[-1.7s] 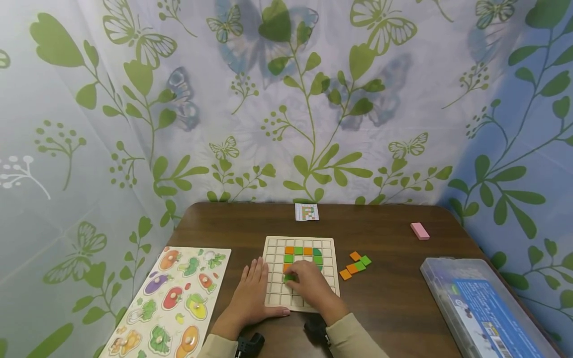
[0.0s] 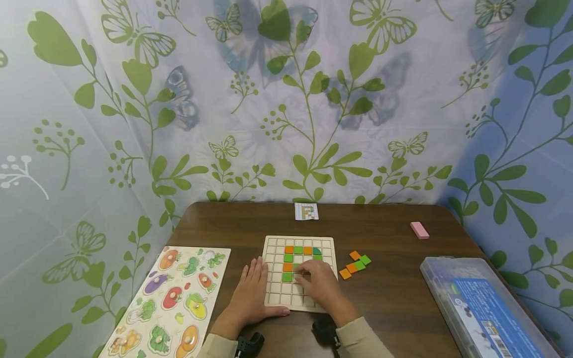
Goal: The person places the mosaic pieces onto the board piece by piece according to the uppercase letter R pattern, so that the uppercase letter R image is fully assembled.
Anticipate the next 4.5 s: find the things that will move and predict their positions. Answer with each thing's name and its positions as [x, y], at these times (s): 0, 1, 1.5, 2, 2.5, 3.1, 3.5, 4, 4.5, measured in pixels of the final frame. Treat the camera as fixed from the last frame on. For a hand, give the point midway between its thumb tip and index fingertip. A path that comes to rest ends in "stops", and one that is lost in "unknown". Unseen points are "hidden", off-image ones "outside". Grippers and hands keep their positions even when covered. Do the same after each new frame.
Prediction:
orange square mosaic tile: [355, 256] [355, 256] [355, 256] [353, 255] [354, 255] [353, 254] [348, 255] [336, 261] [311, 269]
right hand: [299, 276] [346, 256] [352, 254] [356, 256] [358, 256] [357, 254] [351, 257] [336, 264] [311, 274]

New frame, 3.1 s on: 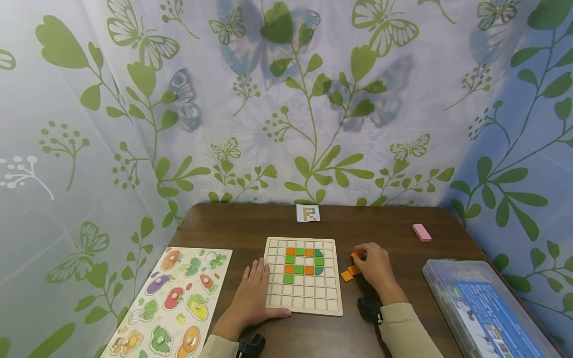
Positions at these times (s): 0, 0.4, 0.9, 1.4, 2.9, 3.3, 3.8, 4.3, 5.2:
orange square mosaic tile: [355, 256] [349, 257] [338, 263] [312, 270] [287, 288] stops
right hand: [358, 256] [352, 259] [338, 266] [313, 276] [288, 291] [288, 292] [291, 291] [307, 281] [355, 260]

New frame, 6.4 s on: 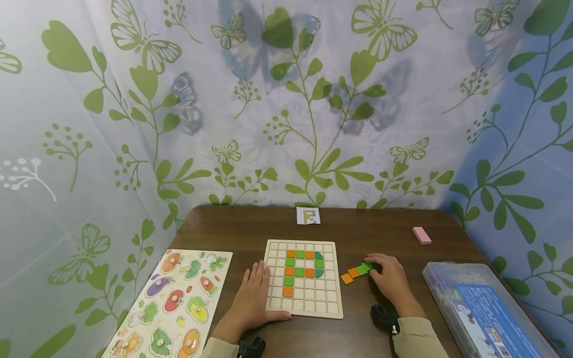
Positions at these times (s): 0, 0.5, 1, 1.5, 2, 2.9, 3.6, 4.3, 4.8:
green square mosaic tile: [367, 266] [366, 264] [365, 264] [362, 261] [349, 266] [313, 287] [287, 302] stops
right hand: [374, 265] [373, 268] [371, 268] [368, 265] [354, 270] [316, 293] [291, 306] stops

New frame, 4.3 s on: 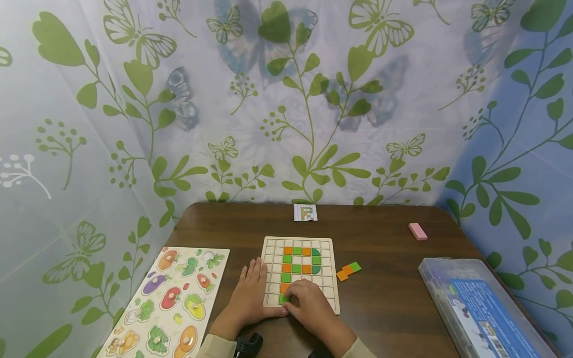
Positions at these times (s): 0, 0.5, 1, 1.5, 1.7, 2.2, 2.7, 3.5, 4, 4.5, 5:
right hand: [287, 304] [287, 305] [288, 304] [289, 302] [292, 299] [302, 288] [340, 267] [355, 265] [354, 268] stops

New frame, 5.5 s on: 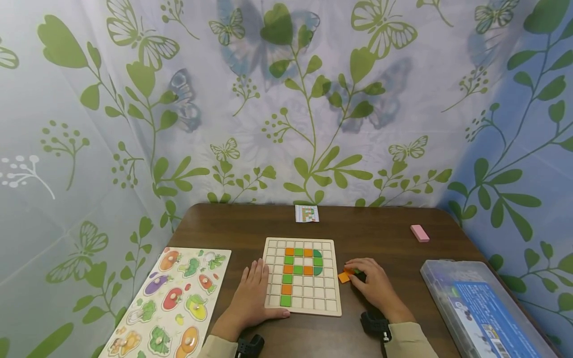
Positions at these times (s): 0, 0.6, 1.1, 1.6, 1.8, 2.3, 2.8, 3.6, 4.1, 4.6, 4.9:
orange square mosaic tile: [348, 271] [351, 270] [353, 268] [350, 268] [346, 268] [330, 274] [321, 277] [297, 277] stops
right hand: [351, 274] [352, 273] [353, 270] [350, 270] [347, 270] [331, 277] [320, 280] [297, 280] stops

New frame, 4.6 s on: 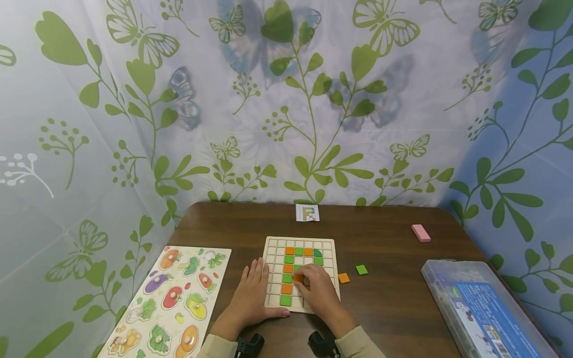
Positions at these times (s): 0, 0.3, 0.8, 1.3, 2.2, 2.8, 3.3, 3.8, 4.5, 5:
right hand: [297, 281] [298, 281] [297, 281] [297, 282] [328, 269] [352, 263] [360, 261] [360, 264] [362, 266] [362, 268]

